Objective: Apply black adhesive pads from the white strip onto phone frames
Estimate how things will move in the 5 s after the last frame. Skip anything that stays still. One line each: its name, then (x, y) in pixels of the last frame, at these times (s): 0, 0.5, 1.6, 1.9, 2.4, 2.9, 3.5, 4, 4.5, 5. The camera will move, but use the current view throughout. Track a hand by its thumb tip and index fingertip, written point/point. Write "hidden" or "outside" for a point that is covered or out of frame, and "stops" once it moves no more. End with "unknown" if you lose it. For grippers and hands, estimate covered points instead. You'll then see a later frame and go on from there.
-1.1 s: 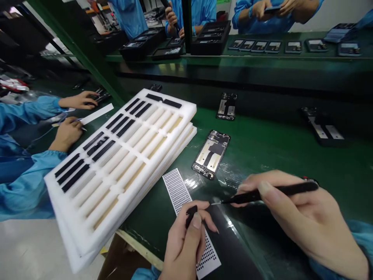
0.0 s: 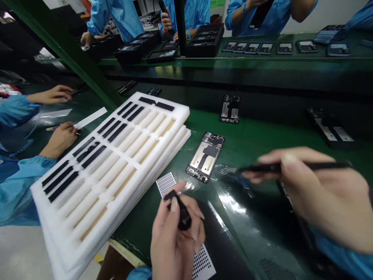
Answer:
black tweezers: (291, 166) (252, 157) (261, 156) (261, 177) (261, 180) (264, 177) (276, 193) (275, 197) (286, 173) (238, 269)
stack of black adhesive pads: (180, 210) (209, 177) (206, 172) hidden hidden hidden (232, 201) (233, 202) (229, 196) hidden
left hand: (180, 202)/(186, 186) (198, 185)/(215, 170) (210, 175)/(216, 168) (208, 202)/(228, 190) (211, 209)/(228, 197) (216, 198)/(226, 186) (242, 206)/(255, 206) (241, 204)/(252, 216) (228, 204)/(244, 204) outside
right hand: (269, 162)/(255, 168) (244, 152)/(237, 163) (253, 150)/(243, 161) (252, 171)/(253, 195) (253, 177)/(249, 193) (256, 174)/(250, 191) (265, 189)/(252, 187) (265, 197)/(254, 189) (287, 160)/(272, 176) (226, 272)/(213, 273)

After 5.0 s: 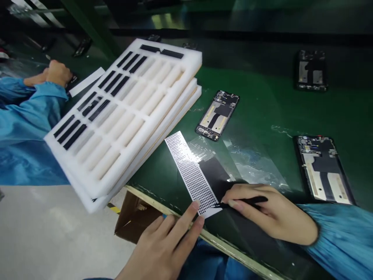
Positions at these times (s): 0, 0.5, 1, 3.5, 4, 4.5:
black tweezers: (245, 201) (248, 201) (253, 202) (370, 132) (368, 133) outside
left hand: (177, 236)/(204, 220) (193, 229)/(212, 209) (193, 230)/(211, 211) unknown
right hand: (233, 204)/(221, 205) (239, 203)/(228, 205) (237, 206)/(228, 212) (359, 124)/(331, 141) (359, 127)/(333, 138) outside/(370, 130)

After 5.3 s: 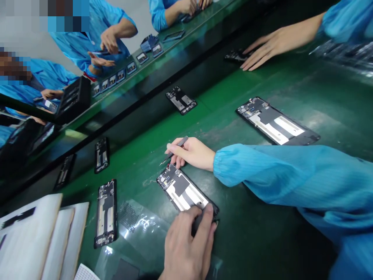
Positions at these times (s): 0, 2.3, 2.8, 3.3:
black tweezers: (177, 148) hidden (21, 272) hidden
stack of black adhesive pads: (198, 221) outside outside outside
black phone frame with silver plate: (186, 194) (118, 159) stops
left hand: (206, 225)/(211, 207) outside outside outside

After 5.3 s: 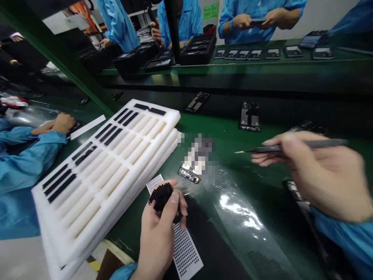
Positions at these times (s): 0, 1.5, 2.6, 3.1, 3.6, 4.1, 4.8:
black tweezers: (291, 146) (251, 175) (295, 226) (246, 245) (215, 257) (215, 269) hidden
stack of black adhesive pads: (163, 200) (209, 209) (223, 224) (167, 220) hidden hidden hidden
left hand: (179, 195)/(178, 187) (206, 211)/(216, 188) (236, 241)/(243, 220) (180, 228)/(180, 201) outside/(186, 274) outside/(190, 275) outside/(190, 276)
right hand: (274, 144)/(260, 155) (245, 172)/(238, 187) (283, 226)/(265, 230) unknown

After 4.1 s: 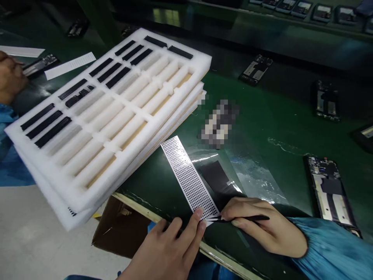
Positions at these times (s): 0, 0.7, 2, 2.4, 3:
black tweezers: (242, 219) hidden outside outside outside
black phone frame with silver plate: (331, 194) (331, 194) (331, 194) (331, 194) (320, 188)
right hand: (235, 222)/(222, 221) (233, 233)/(219, 235) outside/(341, 163) (372, 150)/(343, 162) outside

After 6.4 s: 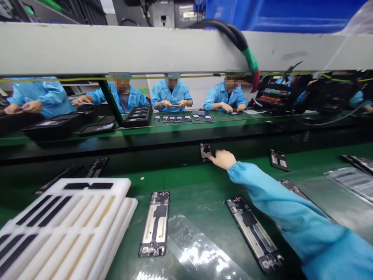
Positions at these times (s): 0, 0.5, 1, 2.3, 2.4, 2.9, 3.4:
black tweezers: hidden hidden (203, 214) outside outside outside (218, 230)
white strip of black adhesive dots: (133, 264) (133, 264) outside outside stops
black phone frame with silver plate: (206, 152) (209, 196) (216, 240) stops
right hand: (211, 160)/(213, 155) (209, 201)/(212, 181) (194, 195)/(196, 222) outside outside outside (207, 223)/(199, 226)

